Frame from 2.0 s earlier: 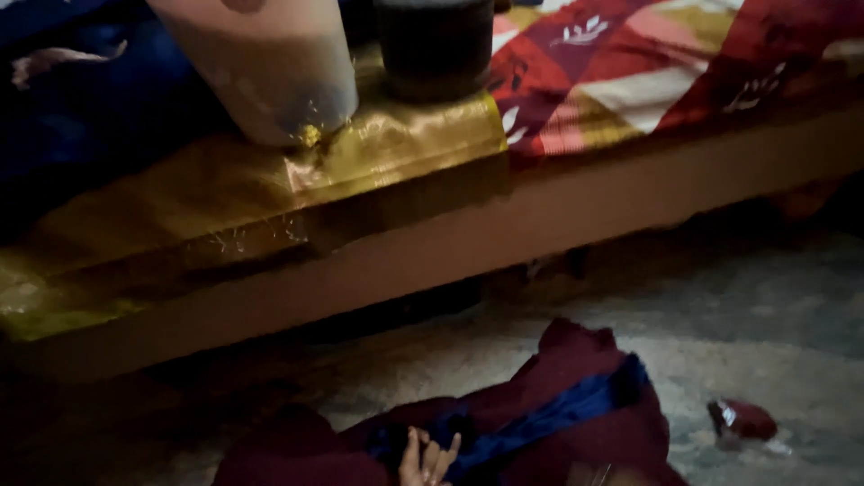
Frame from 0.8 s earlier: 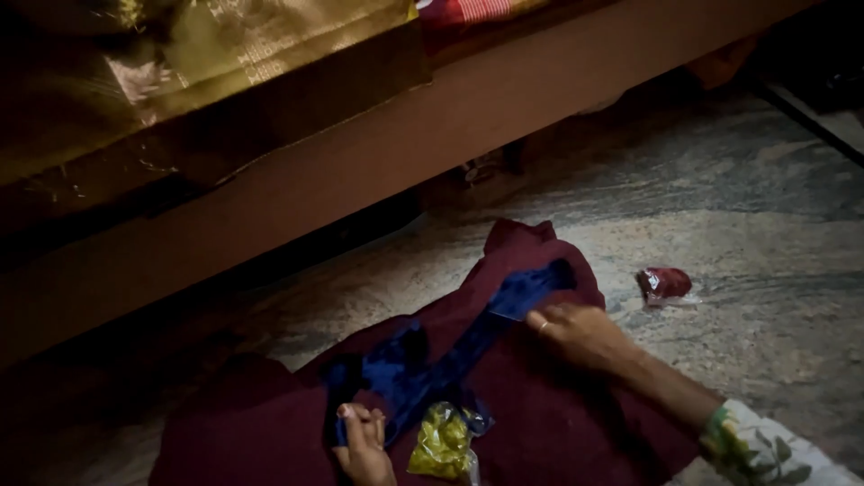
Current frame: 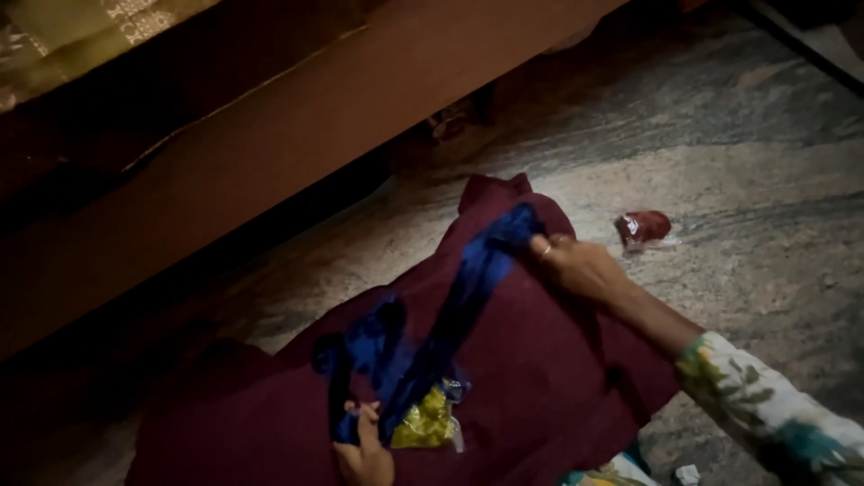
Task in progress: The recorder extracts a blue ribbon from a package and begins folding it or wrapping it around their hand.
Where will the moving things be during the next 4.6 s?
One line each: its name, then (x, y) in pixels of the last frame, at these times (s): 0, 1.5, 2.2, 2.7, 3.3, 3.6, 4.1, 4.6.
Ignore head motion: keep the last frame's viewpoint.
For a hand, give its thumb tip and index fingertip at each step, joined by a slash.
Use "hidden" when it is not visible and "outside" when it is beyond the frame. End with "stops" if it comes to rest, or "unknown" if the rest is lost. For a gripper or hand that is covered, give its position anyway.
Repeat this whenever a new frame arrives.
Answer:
blue silky thread bundle (ribbon): (421, 362) (405, 357) (417, 350) (420, 345) (414, 342) (410, 351) (416, 348) (411, 355)
small dark comb: (513, 240) (480, 240) (490, 237) (497, 236) (492, 235) (496, 211) hidden hidden
left hand: (363, 412)/(363, 405) (347, 405)/(359, 411) (340, 396)/(361, 407) (352, 403)/(363, 407) (338, 407)/(348, 406) (339, 416)/(345, 409) stops
right hand: (547, 250)/(542, 242) (498, 288)/(489, 278) (508, 265)/(506, 253) (537, 257)/(526, 245) (528, 232)/(528, 236) (539, 226)/(537, 212) (551, 215)/(554, 202) (500, 272)/(485, 264)

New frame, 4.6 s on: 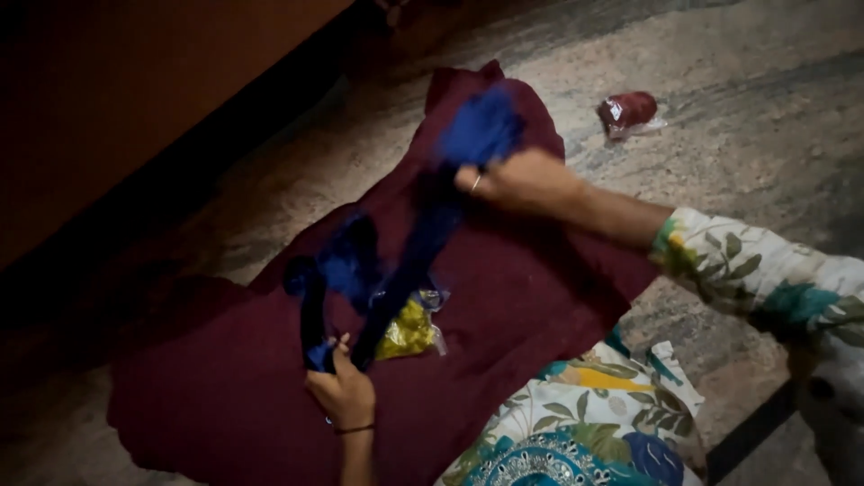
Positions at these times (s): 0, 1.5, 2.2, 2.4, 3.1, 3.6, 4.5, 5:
blue silky thread bundle (ribbon): (401, 277) (402, 269) (405, 269) (405, 272) (382, 291) (508, 191) (253, 223) (293, 136)
small dark comb: hidden (489, 111) (498, 89) (505, 102) (614, 73) hidden hidden hidden
left hand: (337, 345)/(338, 338) (335, 345)/(341, 340) (333, 351)/(344, 349) (333, 354)/(343, 351) (267, 352)/(272, 357) (320, 220)/(335, 233) (124, 183)/(147, 185) (276, 275)/(302, 257)
right hand: (487, 180)/(471, 172) (515, 138)/(517, 122) (518, 121)/(524, 114) (528, 131)/(530, 139) (612, 90)/(606, 102) unknown

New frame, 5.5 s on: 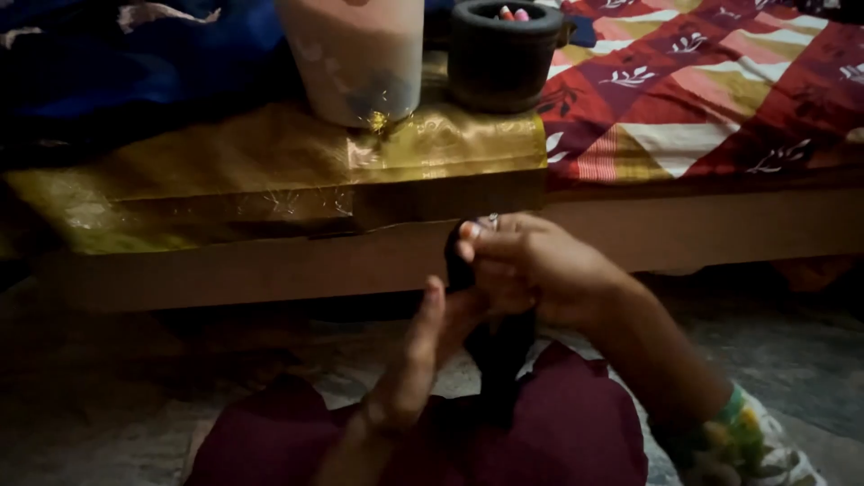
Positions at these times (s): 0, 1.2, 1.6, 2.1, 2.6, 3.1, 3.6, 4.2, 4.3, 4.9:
blue silky thread bundle (ribbon): (493, 331) (424, 307) (433, 327) (439, 314) (422, 328) (436, 327) (435, 327) (424, 330) (426, 331) (423, 311)
left hand: (420, 275)/(482, 275) (465, 242)/(504, 235) (460, 229)/(500, 216) (457, 228)/(494, 216) (448, 227)/(478, 214) (453, 228)/(490, 226) (454, 238)/(491, 248) (444, 240)/(481, 254) (447, 236)/(485, 252) (428, 215)/(468, 231)
right hand: (473, 235)/(471, 255) (463, 314)/(466, 314) (477, 307)/(475, 303) (495, 289)/(477, 279) (476, 294)/(460, 294) (497, 292)/(478, 277) (475, 301)/(468, 298) (477, 294)/(469, 290) (465, 301)/(452, 287) (481, 294)/(471, 287)

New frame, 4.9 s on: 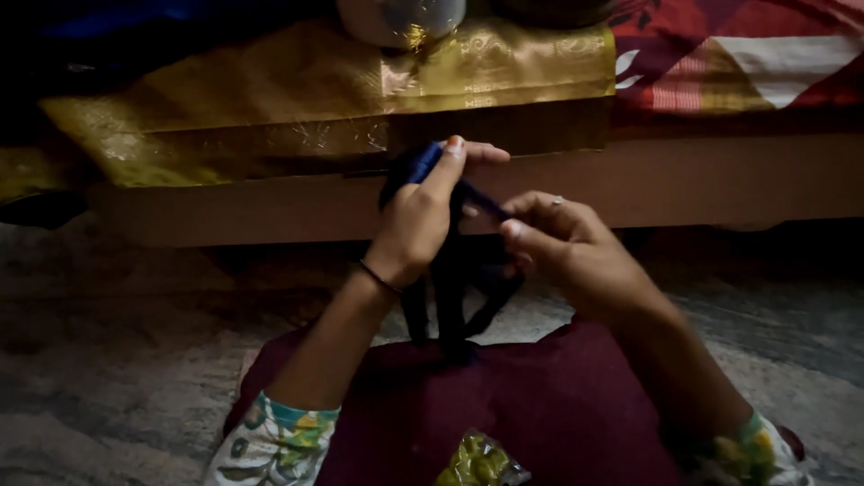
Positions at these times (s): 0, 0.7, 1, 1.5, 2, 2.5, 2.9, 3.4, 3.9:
blue silky thread bundle (ribbon): (443, 250) (441, 260) (442, 270) (440, 267) (443, 266) (442, 264) stops
left hand: (451, 141)/(498, 161) (448, 148)/(491, 170) (452, 156)/(489, 162) (450, 155)/(490, 165) (455, 156)/(497, 165) (449, 152)/(493, 165) (428, 152)/(469, 159) (437, 146)/(477, 163) (442, 148)/(480, 175)
right hand: (508, 233)/(498, 226) (489, 239)/(487, 238) (470, 238)/(466, 226) (481, 221)/(470, 214) (465, 240)/(461, 229) (478, 234)/(468, 228) (477, 238)/(466, 241) (485, 237)/(471, 237) (485, 237)/(482, 235)

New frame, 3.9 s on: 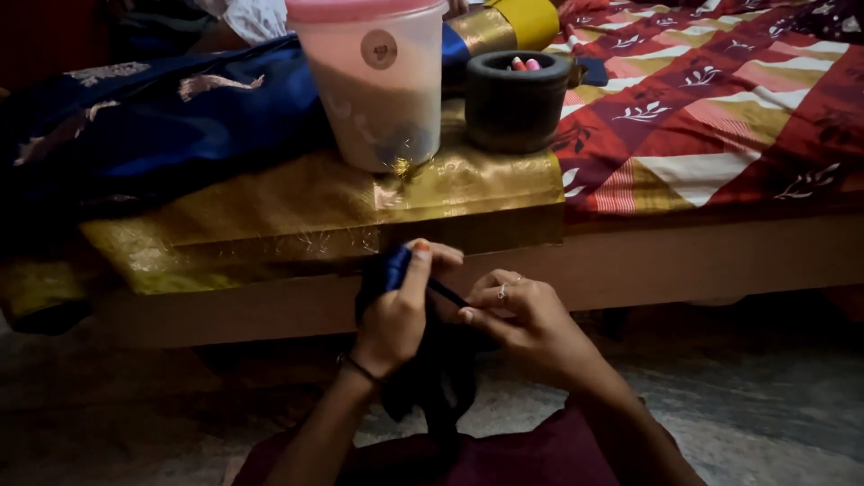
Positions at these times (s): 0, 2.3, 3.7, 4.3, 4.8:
blue silky thread bundle (ribbon): (425, 337) (357, 294) (350, 283) (293, 270) (349, 300)
left hand: (423, 244)/(456, 263) (395, 224)/(416, 259) (377, 191)/(403, 202) (301, 166)/(334, 180) (383, 218)/(395, 219)

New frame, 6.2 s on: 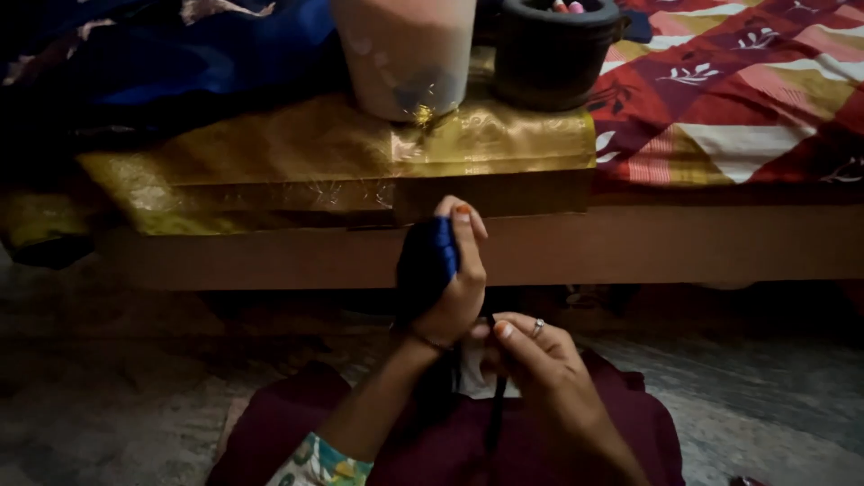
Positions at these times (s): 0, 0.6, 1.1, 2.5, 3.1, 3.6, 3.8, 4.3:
blue silky thread bundle (ribbon): (427, 277) (423, 265) (429, 248) (387, 229) (402, 271) (414, 257) (442, 272) (422, 268)
left hand: (463, 205)/(477, 231) (480, 193)/(485, 216) (494, 186)/(505, 219) (454, 166)/(484, 201) (448, 200)/(461, 214) (446, 190)/(467, 219) (489, 207)/(496, 233) (456, 201)/(474, 230)
right hand: (509, 325)/(488, 328) (485, 303)/(471, 285) (515, 284)/(510, 270) (555, 442)/(544, 425) (473, 294)/(455, 294) (493, 314)/(476, 319) (500, 314)/(485, 281) (494, 311)/(476, 319)

